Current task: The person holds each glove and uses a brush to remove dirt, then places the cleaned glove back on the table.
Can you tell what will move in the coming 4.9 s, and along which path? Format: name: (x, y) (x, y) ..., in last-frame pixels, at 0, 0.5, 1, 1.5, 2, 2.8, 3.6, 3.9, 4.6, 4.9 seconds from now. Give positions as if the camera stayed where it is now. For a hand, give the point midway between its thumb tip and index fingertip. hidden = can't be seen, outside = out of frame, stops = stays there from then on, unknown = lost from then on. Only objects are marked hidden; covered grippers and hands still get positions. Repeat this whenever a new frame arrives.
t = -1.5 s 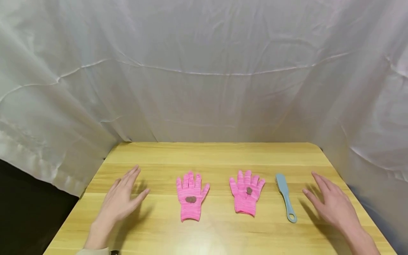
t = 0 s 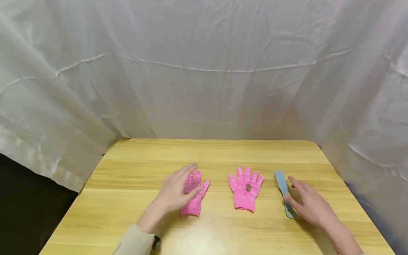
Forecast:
left hand: (201, 176) (227, 185) (241, 188) (243, 186) (245, 190) (248, 190) (243, 185) (243, 186) (241, 181) (239, 177)

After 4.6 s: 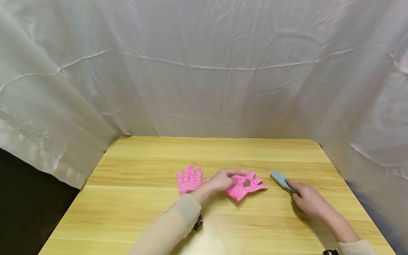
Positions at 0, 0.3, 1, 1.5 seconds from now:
pink knit glove: (245, 185) (243, 182) (230, 164) (228, 163)
light blue brush: (288, 186) (286, 183) (257, 166) (246, 165)
left hand: (242, 179) (240, 175) (226, 158) (223, 157)
right hand: (290, 186) (287, 182) (257, 167) (248, 166)

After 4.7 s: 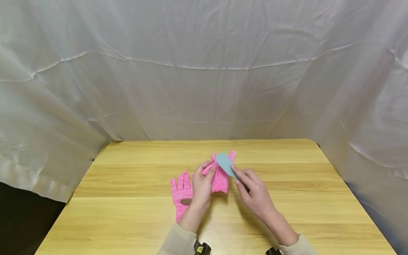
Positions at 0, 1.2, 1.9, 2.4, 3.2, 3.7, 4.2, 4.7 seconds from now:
left hand: (216, 164) (213, 163) (217, 164) (215, 164) (212, 163) (210, 162) stops

